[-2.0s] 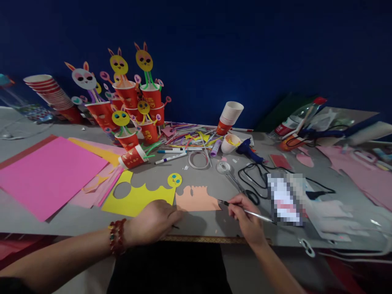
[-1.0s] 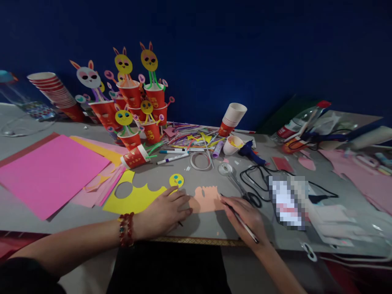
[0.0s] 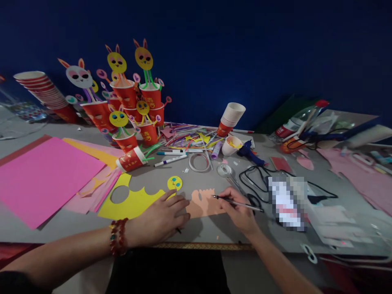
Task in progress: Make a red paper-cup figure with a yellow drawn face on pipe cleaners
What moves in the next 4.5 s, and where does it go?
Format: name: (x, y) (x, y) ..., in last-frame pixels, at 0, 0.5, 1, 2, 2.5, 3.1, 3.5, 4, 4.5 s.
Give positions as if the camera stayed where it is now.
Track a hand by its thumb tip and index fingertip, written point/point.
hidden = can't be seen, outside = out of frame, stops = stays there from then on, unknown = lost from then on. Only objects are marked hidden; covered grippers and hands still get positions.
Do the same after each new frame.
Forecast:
black ballpoint pen: (238, 203) (229, 197) (229, 197) (228, 198) (229, 199) (230, 200) (231, 200) (233, 199) (231, 196)
left hand: (181, 227)/(191, 217) (195, 226)/(203, 214) (194, 225)/(203, 213) (194, 226)/(202, 213) (193, 226)/(201, 213) (194, 225)/(201, 213) stops
right hand: (221, 198)/(220, 199) (213, 194)/(216, 198) (215, 192)/(216, 199) (214, 192)/(216, 199) (215, 194)/(217, 201) (217, 196)/(220, 204) (217, 195)/(222, 204) (219, 194)/(222, 201) (217, 191)/(218, 197)

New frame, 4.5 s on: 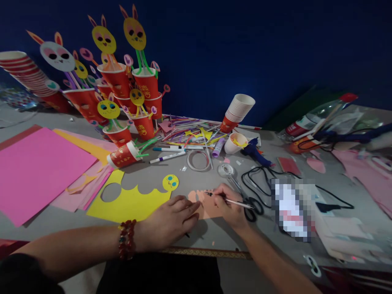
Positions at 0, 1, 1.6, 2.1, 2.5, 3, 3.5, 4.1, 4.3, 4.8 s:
right hand: (216, 194)/(216, 201) (215, 195)/(216, 202) (215, 195)/(216, 202) (214, 194)/(216, 201) (215, 195)/(217, 202) (216, 196)/(218, 204) (217, 197)/(219, 206) (217, 198)/(221, 208) stops

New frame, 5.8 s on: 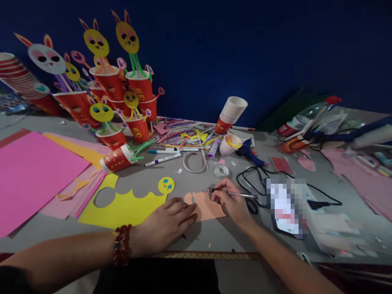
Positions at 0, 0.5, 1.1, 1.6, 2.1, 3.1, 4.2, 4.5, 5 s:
black ballpoint pen: (233, 193) (231, 202) stops
right hand: (216, 193)/(218, 193) (215, 196)/(216, 201) (214, 196)/(215, 201) (214, 196)/(215, 201) (215, 198)/(216, 204) (217, 200)/(220, 209) (216, 195)/(218, 202) stops

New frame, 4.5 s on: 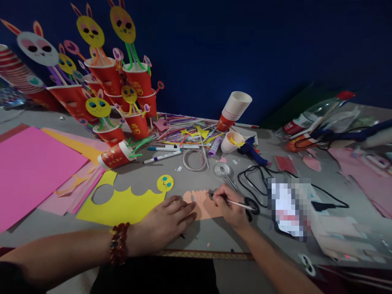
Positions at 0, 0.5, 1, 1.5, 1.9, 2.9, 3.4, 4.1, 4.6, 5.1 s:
peach paper scrap: (204, 206) (204, 206) (204, 206) (204, 206) (204, 206) (204, 206) (204, 206) (204, 207) (205, 212) (206, 214)
right hand: (216, 194)/(217, 201) (217, 195)/(218, 202) (218, 195)/(219, 203) (218, 197)/(220, 205) (219, 198)/(221, 207) (218, 200)/(222, 209) (218, 200)/(220, 208) (218, 200)/(221, 205) (217, 195)/(218, 199) (216, 193)/(217, 198)

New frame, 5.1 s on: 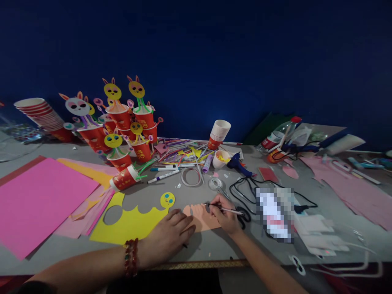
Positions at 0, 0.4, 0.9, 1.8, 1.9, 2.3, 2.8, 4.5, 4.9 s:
peach paper scrap: (202, 218) (202, 221) (208, 227) (208, 227) (208, 227) (208, 227) (208, 227) (193, 211) (192, 219)
black ballpoint pen: (225, 209) (230, 212) (213, 236) (199, 241) (198, 227) (204, 232) (206, 210) (167, 180) (167, 180)
left hand: (188, 239)/(195, 228) (183, 225)/(186, 229) (180, 230)/(181, 232) (167, 212)/(180, 207) (166, 214)/(178, 208) (173, 212)/(183, 208) (179, 218)/(190, 201) (191, 199)/(194, 193) (190, 207)/(197, 204)
right hand: (211, 205)/(213, 208) (215, 205)/(211, 202) (198, 229)/(199, 234) (179, 222)/(170, 228) (180, 219)/(171, 225) (187, 219)/(174, 222) (190, 204)/(181, 213) (195, 235)/(200, 244) (207, 218)/(200, 210)

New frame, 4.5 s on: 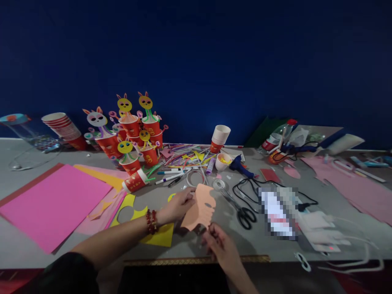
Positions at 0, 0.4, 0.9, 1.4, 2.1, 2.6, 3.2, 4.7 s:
peach paper scrap: (200, 208) (199, 217) (197, 215) (194, 215) (194, 218) (194, 218) (193, 213) (196, 212)
white marker with purple tip: (170, 178) (170, 178) (170, 178) (172, 175) (206, 205) (266, 206) (214, 215) (208, 220)
left hand: (197, 198)/(200, 193) (196, 207)/(202, 204) (183, 221)/(187, 219) (161, 177)/(164, 180) (187, 211)/(186, 212) (173, 225)/(166, 247) (182, 232)/(184, 231) (181, 241)/(189, 228)
right hand: (202, 230)/(207, 241) (213, 217)/(205, 209) (211, 216)/(206, 211) (208, 208)/(204, 207) (196, 200)/(197, 208) (263, 202)/(264, 216) (203, 213)/(204, 216) (199, 219)/(200, 226)

